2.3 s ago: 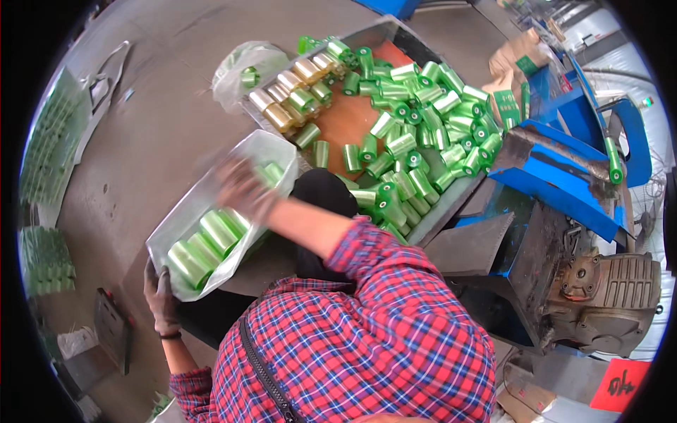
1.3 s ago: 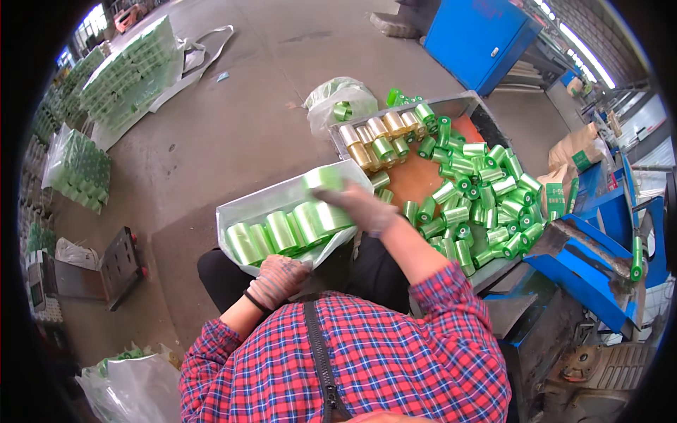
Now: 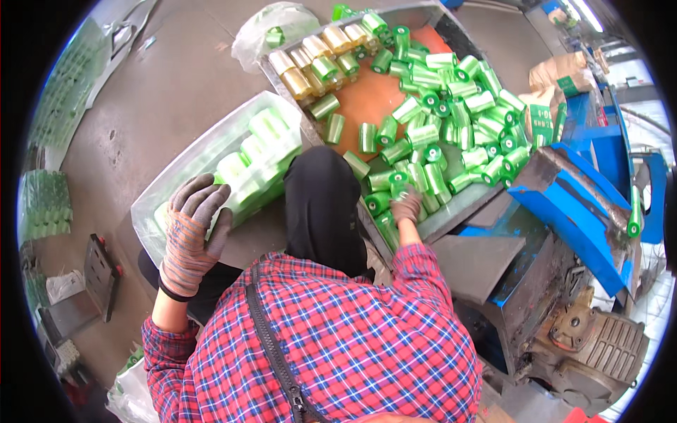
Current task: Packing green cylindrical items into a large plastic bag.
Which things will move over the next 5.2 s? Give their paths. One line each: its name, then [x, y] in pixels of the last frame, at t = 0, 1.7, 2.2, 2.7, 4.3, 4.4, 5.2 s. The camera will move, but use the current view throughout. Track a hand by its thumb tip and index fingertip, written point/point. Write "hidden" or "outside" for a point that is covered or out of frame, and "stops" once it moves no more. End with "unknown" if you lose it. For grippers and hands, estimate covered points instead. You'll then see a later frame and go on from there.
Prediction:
large translucent plastic bag: [220, 178] [227, 212] [229, 176] [247, 167] [225, 168] [226, 164] [214, 251]
green film roll: [333, 128] [335, 134] [291, 130] [279, 131] hidden hidden hidden
left hand: [219, 212]/[225, 189] [139, 256]/[130, 247] [227, 244]/[222, 222] [143, 224]/[140, 225] [167, 210]/[164, 188] [160, 220]/[155, 194] [138, 307]/[137, 303]
right hand: [393, 198]/[407, 184] [339, 132]/[333, 140] [309, 98]/[284, 104] [301, 56]/[304, 60] [239, 130]/[245, 117] [251, 115]/[259, 104] [318, 115]/[323, 125]

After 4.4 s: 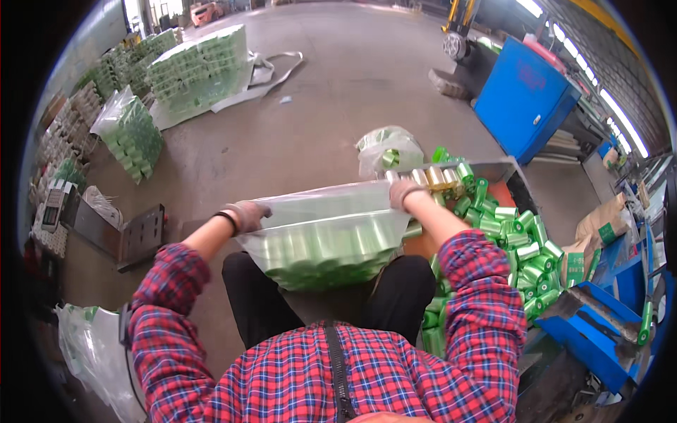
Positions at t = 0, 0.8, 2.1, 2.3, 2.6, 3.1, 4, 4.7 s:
large translucent plastic bag: [326, 237] [269, 298] [318, 243] [315, 242] [319, 259] [333, 250] [316, 228] [305, 236]
green film roll: hidden hidden [417, 276] [417, 276] [413, 278] [444, 234] [277, 234] [280, 239]
left hand: [271, 238]/[275, 220] [175, 286]/[174, 284] [309, 269]/[313, 270] [307, 252]/[305, 251] [345, 261]/[350, 224] [349, 273]/[361, 248] [212, 228]/[214, 219] [195, 232]/[189, 216]
right hand: [376, 209]/[382, 204] [397, 236]/[397, 246] [420, 191]/[423, 189] [424, 278]/[427, 279] [408, 295]/[419, 296] [465, 238]/[436, 223] [273, 228]/[286, 219] [442, 306]/[456, 304]

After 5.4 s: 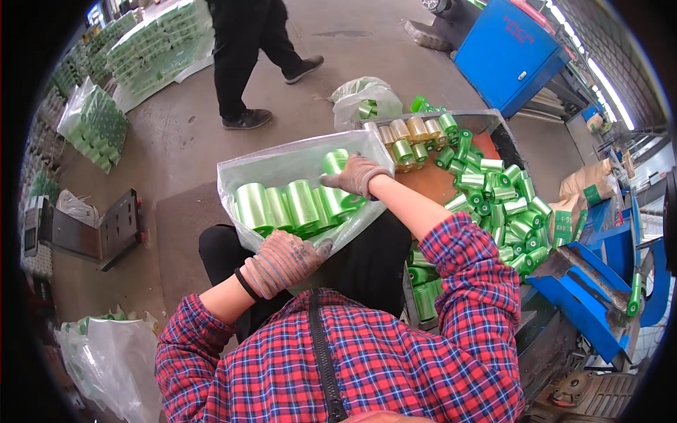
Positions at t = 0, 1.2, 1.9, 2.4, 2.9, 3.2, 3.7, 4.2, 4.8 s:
large translucent plastic bag: [301, 196] [280, 197] [280, 199] [283, 201] [275, 197] [272, 219] [300, 211] [308, 195] [282, 230]
green film roll: hidden [451, 202] [451, 202] [451, 202] [451, 202] [437, 216] [442, 214] [280, 196] [279, 203]
left hand: [313, 258]/[327, 242] [296, 219]/[302, 169] [347, 205]/[342, 175] [320, 220]/[314, 161] [339, 196]/[330, 153] [278, 212]/[281, 199] [300, 262]/[300, 220] [300, 273]/[289, 268] [268, 241]/[265, 224]
right hand: [319, 179]/[349, 161] [389, 163]/[389, 145] [396, 166]/[384, 153] [384, 169]/[383, 156] [395, 163]/[385, 155] [430, 212]/[438, 220] [457, 214]/[434, 202] [271, 197]/[297, 174] [381, 233]/[390, 226]

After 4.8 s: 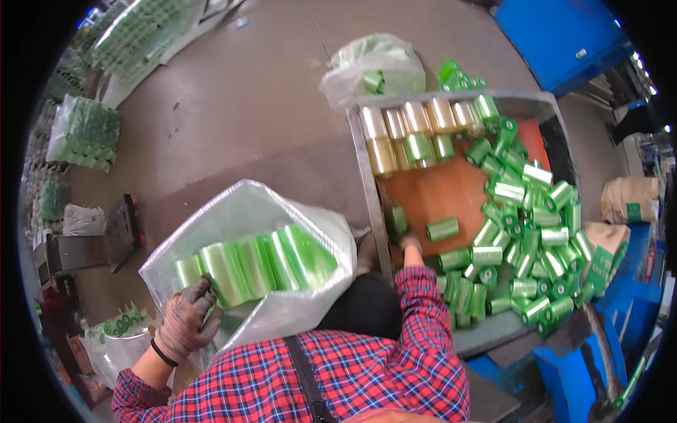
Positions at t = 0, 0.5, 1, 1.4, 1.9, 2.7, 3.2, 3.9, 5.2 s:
large translucent plastic bag: [254, 266] [255, 256] [259, 259] [256, 259] [239, 264] [257, 251] [226, 288] [233, 282] [249, 260]
green film roll: [396, 219] [396, 219] [421, 234] [422, 252] [292, 275] [304, 238] hidden hidden hidden
left hand: [217, 316]/[214, 294] [226, 295]/[223, 279] [223, 301]/[218, 288] [229, 300]/[223, 288] [287, 340]/[295, 324] [275, 286]/[260, 230] [149, 281]/[149, 289] [132, 246]/[134, 250] [192, 318]/[196, 288]
right hand: [393, 236]/[407, 226] [425, 263]/[420, 270] [412, 235]/[437, 214] [436, 254]/[432, 248] [308, 259]/[328, 211] [299, 231]/[335, 198] [402, 237]/[432, 178] [400, 253]/[398, 230] [429, 224]/[432, 237]

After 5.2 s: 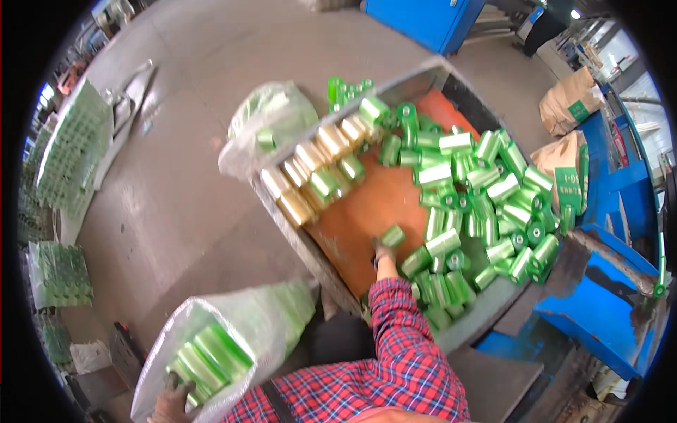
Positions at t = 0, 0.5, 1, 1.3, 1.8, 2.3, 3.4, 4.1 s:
large translucent plastic bag: [222, 349] [218, 308] [225, 295] [236, 286] [229, 285] [222, 332] [243, 289] [225, 284]
green film roll: [392, 237] [393, 280] [173, 418] [238, 298] [155, 371] [172, 386] hidden hidden
green film roll: hidden hidden hidden hidden hidden [401, 293] [210, 334] [199, 309]
left hand: [202, 412]/[193, 388] [202, 392]/[200, 374] [209, 385]/[216, 370] [153, 383]/[130, 359] [139, 373]/[137, 350] [139, 381]/[143, 361] [150, 378]/[142, 355] [153, 367]/[145, 344]
right hand: [372, 237]/[383, 246] [414, 277]/[384, 265] outside/[144, 379] [255, 338]/[241, 256] [164, 382]/[169, 367] [400, 291]/[409, 292] [213, 347]/[226, 281] [218, 320]/[223, 253]

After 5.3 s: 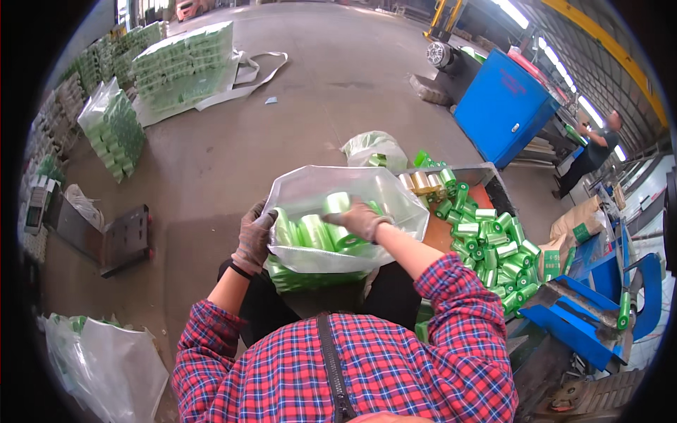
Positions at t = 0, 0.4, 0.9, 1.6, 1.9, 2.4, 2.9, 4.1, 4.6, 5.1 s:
large translucent plastic bag: [338, 224] [334, 220] [323, 231] [294, 234] [313, 231] [321, 226] [288, 237] [305, 226] [250, 275] [223, 309]
green film roll: [338, 207] [381, 193] [385, 194] [390, 196] [390, 196] [390, 196] hidden hidden hidden hidden
green film roll: hidden hidden hidden [447, 302] [461, 270] [300, 219] [299, 225] [299, 225] hidden hidden
green film roll: hidden hidden hidden hidden hidden hidden [460, 298] [384, 196] hidden hidden
left hand: [275, 212]/[278, 199] [272, 210]/[273, 196] [226, 209]/[227, 197] [160, 193]/[169, 173] [313, 223]/[319, 195] [324, 277]/[329, 271] [308, 241]/[300, 238] [347, 271]/[354, 263] [286, 268]/[285, 263] [473, 210]/[469, 208]
right hand: [324, 220]/[348, 199] [370, 208]/[397, 180] [395, 184]/[402, 167] [441, 307]/[453, 301] [473, 270]/[460, 262] [290, 220]/[306, 219] [448, 292]/[458, 300] [352, 217]/[355, 207] [449, 216]/[457, 215] [462, 204]/[469, 203]

